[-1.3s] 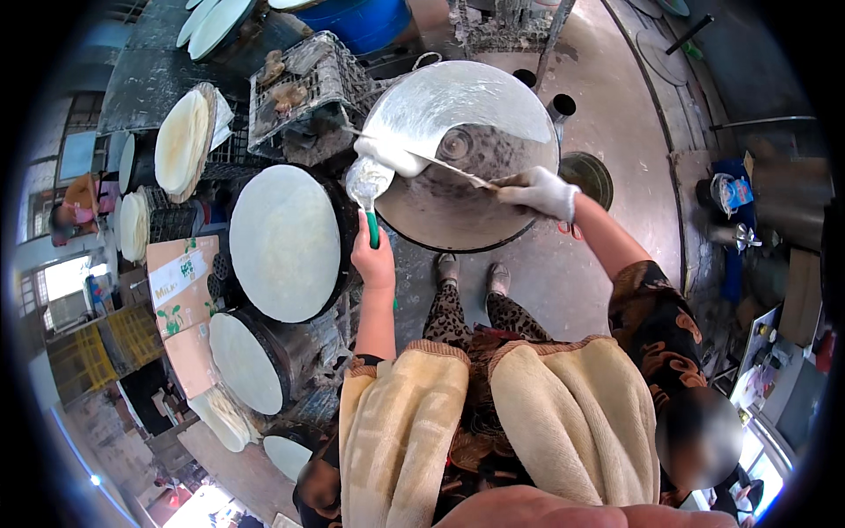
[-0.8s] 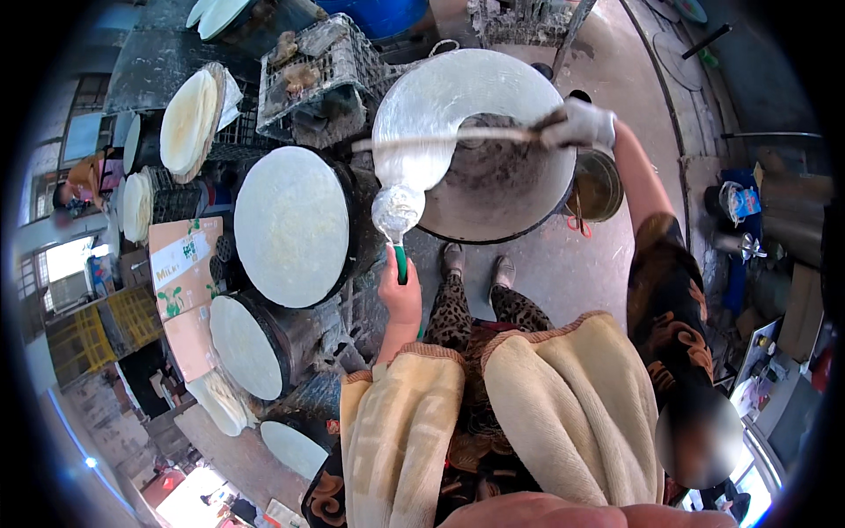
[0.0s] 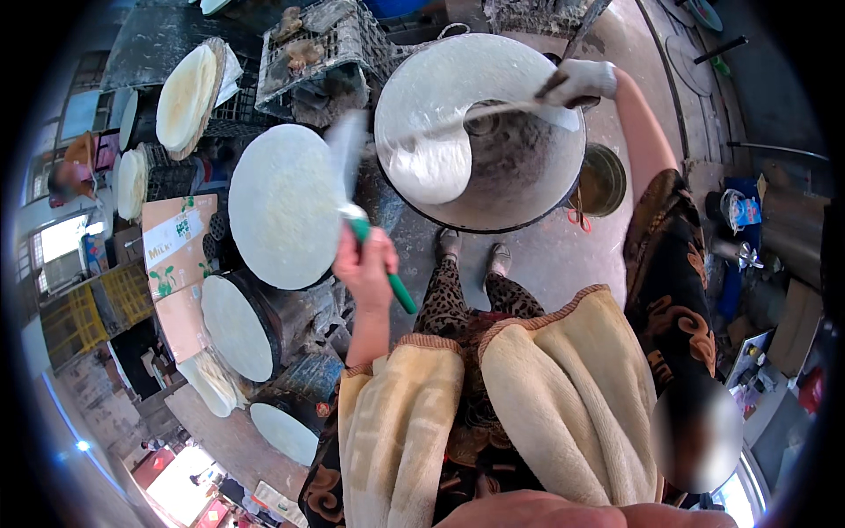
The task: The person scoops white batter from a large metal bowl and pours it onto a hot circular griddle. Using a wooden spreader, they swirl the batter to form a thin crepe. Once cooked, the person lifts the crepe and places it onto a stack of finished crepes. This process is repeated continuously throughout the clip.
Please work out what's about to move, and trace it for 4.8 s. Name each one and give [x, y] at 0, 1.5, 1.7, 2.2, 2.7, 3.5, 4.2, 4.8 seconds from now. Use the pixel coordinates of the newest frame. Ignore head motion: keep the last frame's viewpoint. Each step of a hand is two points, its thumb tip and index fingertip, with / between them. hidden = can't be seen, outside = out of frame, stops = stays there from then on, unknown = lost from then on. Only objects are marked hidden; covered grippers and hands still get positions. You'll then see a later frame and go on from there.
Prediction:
green-handled metal ladle: [354, 214] [236, 308] [238, 306] [263, 278] [308, 251] [383, 245] [417, 142] [442, 147]
long wooden spreader: [475, 116] [503, 164] [431, 181] [505, 188] [541, 131] [507, 137] [502, 150] [484, 166]
left hand: [373, 236]/[363, 219] [231, 314]/[242, 298] [233, 313]/[247, 306] [257, 286]/[277, 306] [299, 266]/[318, 272] [372, 243]/[377, 266] [418, 137]/[420, 146] [449, 143]/[452, 157]
right hand: [544, 107]/[536, 105] [512, 245]/[519, 235] [480, 249]/[492, 239] [537, 253]/[546, 244] [584, 204]/[590, 202] [518, 197]/[512, 185] [538, 204]/[534, 195] [493, 223]/[496, 203]

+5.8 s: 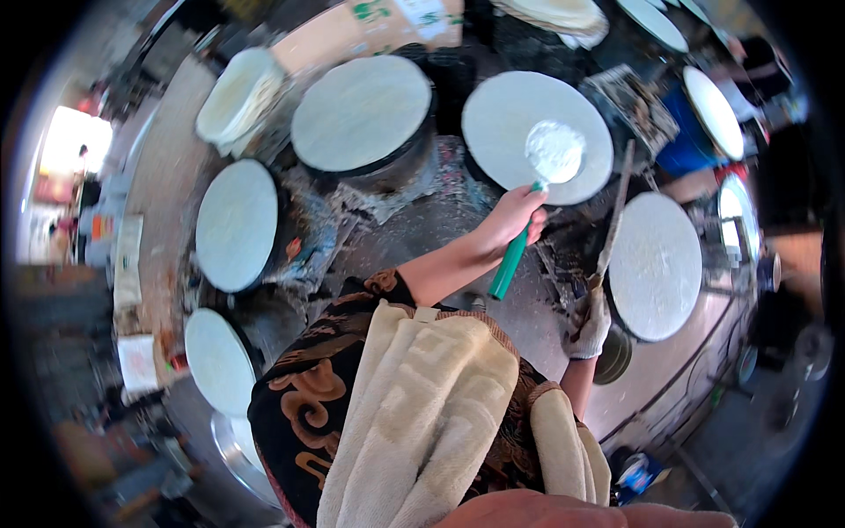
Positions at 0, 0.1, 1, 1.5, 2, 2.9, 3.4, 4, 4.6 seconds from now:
green-handled metal ladle: [537, 191] [484, 196] [271, 427] [262, 473] [247, 450] [196, 341] [199, 340] [207, 339] [196, 364]
long wooden spreader: [614, 222] [580, 171] [270, 435] [266, 479] [253, 457] [196, 351] [200, 349] [194, 312] [212, 338]
thin round crepe: [219, 362] [219, 362] [219, 362] [220, 370] [167, 326] [221, 100] [216, 113] stops
left hand: [544, 193]/[544, 202] [496, 198]/[496, 207] [276, 423]/[284, 430] [267, 472]/[272, 478] [255, 454]/[260, 459] [198, 349]/[206, 358] [201, 342]/[205, 347] [205, 332]/[215, 336] [202, 370]/[192, 360]
right hand: [594, 287]/[587, 282] [581, 252]/[574, 243] [255, 358]/[249, 350] [261, 380]/[256, 378] [156, 295]/[159, 289] [272, 57]/[278, 55] [280, 53]/[293, 55] [221, 320]/[226, 316] [234, 354]/[236, 344]

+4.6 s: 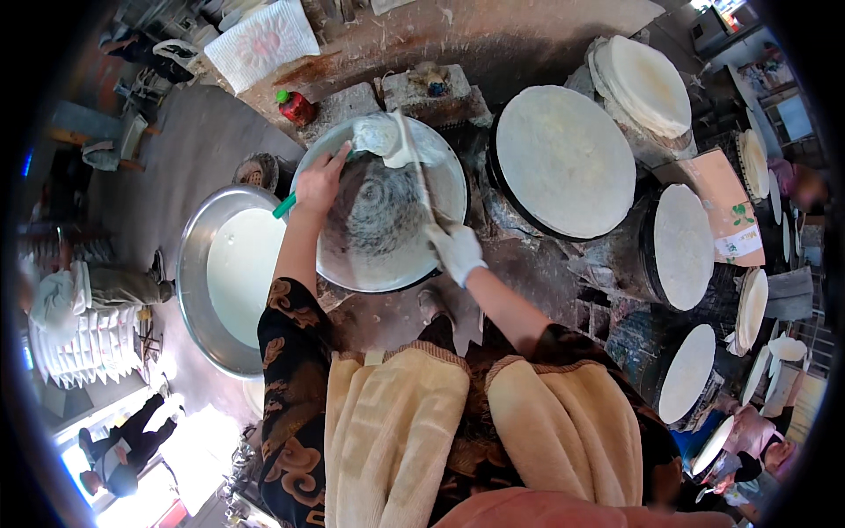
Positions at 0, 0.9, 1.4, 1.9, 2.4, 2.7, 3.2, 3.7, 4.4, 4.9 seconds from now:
green-handled metal ladle: [345, 153] [292, 211] [299, 252] [330, 300] [388, 315] [307, 350] [266, 382] [267, 417] [278, 388] [278, 425]
long wooden spreader: [419, 174] [376, 189] [348, 208] [374, 182] [348, 190] [340, 197] [395, 217] [385, 192] [375, 272] [409, 217]
left hand: [340, 165]/[349, 145] [294, 229]/[287, 207] [310, 274]/[292, 260] [349, 318]/[326, 312] [396, 340]/[379, 326] [331, 346]/[319, 340] [265, 395]/[266, 380] [277, 428]/[267, 399] [276, 396]/[279, 382] [276, 430]/[277, 416]
right hand: [431, 228]/[431, 214] [418, 236]/[418, 226] [414, 226]/[413, 226] [434, 162]/[424, 164] [388, 158]/[384, 159] [391, 147]/[390, 150] [447, 146]/[440, 152] [430, 128]/[417, 134] [455, 314]/[451, 308] [458, 269]/[461, 268]

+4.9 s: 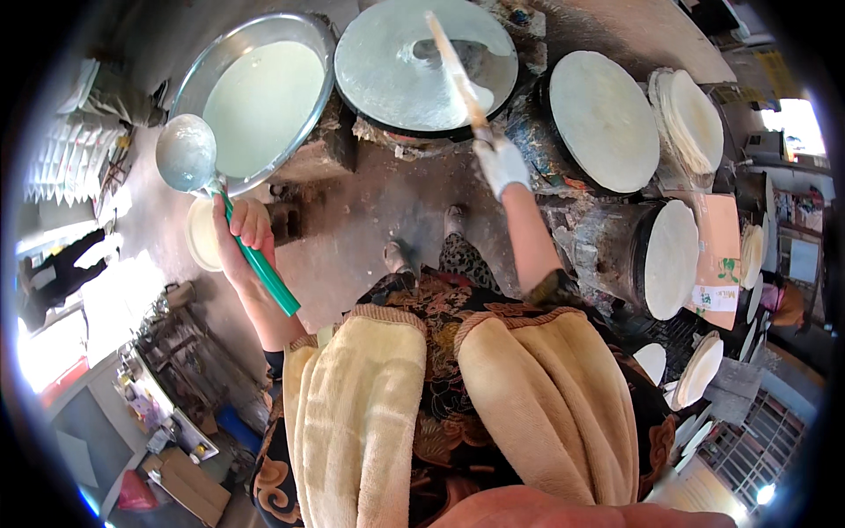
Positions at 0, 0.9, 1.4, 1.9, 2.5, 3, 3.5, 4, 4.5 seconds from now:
green-handled metal ladle: [219, 194] [306, 115] [328, 95] [361, 109] [366, 140] [359, 111] [404, 89] [385, 79] [325, 126]
long wooden spreader: [458, 75] [460, 66] [472, 90] [484, 71] [510, 81] [445, 71] [460, 106] [488, 99] [405, 142]
left hand: [213, 200]/[225, 182] [294, 128]/[312, 117] [319, 106]/[340, 87] [356, 118]/[363, 129] [363, 140]/[366, 159] [360, 112]/[362, 124] [409, 94]/[412, 99] [389, 77]/[388, 102] [323, 124]/[329, 144]
right hand: [479, 140]/[479, 147] [517, 123]/[519, 124] [526, 143]/[529, 138] [483, 103]/[475, 102] [513, 110]/[509, 105] [488, 101]/[480, 95] [471, 143]/[466, 137] [494, 128]/[492, 135] [458, 191]/[459, 174]

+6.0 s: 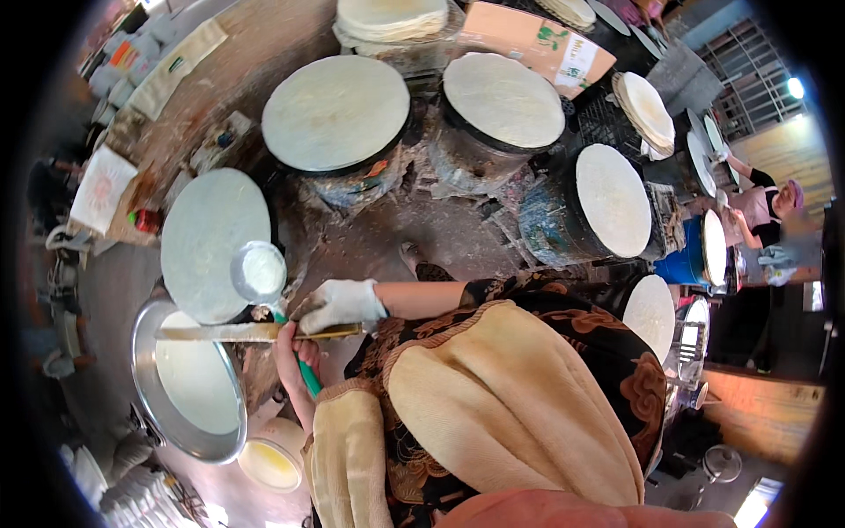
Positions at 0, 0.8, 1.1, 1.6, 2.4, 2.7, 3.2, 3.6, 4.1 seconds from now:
green-handled metal ladle: [277, 313] [270, 264] [262, 270] [258, 266] [260, 230] [257, 226] [258, 226] [238, 266] [210, 391]
long wooden spreader: [257, 333] [267, 279] [261, 286] [254, 281] [254, 241] [249, 238] [256, 236] [223, 282] [167, 357]
thin round crepe: [335, 112] [329, 120] [329, 124] [333, 117] outside [387, 2] [383, 9] stops
left hand: [284, 322]/[289, 344] [274, 270]/[284, 287] [268, 275]/[281, 294] [263, 271]/[271, 287] [266, 236]/[272, 251] [261, 233]/[268, 246] [266, 228]/[272, 243] [250, 257]/[257, 269] [210, 390]/[216, 384]
right hand: [308, 327]/[301, 320] [389, 79]/[400, 60] [392, 79]/[401, 62] [382, 64]/[388, 62] outside [387, 9]/[389, 8] [409, 31]/[403, 29] [287, 121]/[289, 128] [199, 345]/[196, 339]

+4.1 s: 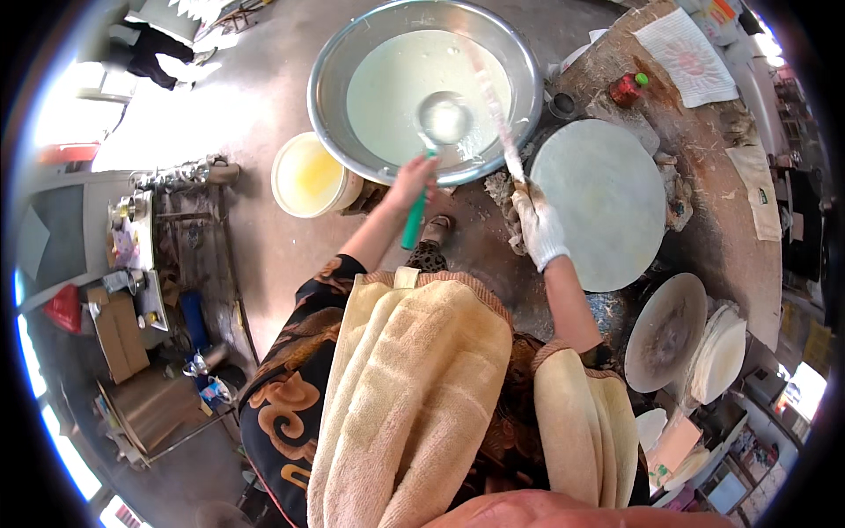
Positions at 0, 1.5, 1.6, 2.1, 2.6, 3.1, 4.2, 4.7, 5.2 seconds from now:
green-handled metal ladle: [432, 153] [403, 32] [414, 49] [615, 176] [664, 359] [689, 340] [685, 276] [668, 273] [635, 286]
long wooden spreader: [498, 119] [492, 59] [501, 95] [641, 267] [644, 378] [637, 384] [662, 362] [667, 332] [666, 328]
left hand: [436, 158]/[440, 160] [404, 34]/[381, 46] [411, 50]/[398, 55] [609, 172]/[611, 180] [664, 360]/[658, 358] [684, 336]/[696, 337] [670, 268]/[687, 273] [647, 275]/[668, 269] [614, 298]/[632, 287]
right hand: [517, 193]/[517, 177] [534, 106]/[517, 120] [539, 161]/[529, 164] [625, 353]/[641, 343] [610, 402]/[602, 391] [606, 401]/[604, 396] [647, 381]/[642, 373] [645, 370]/[637, 362] [662, 378]/[655, 372]

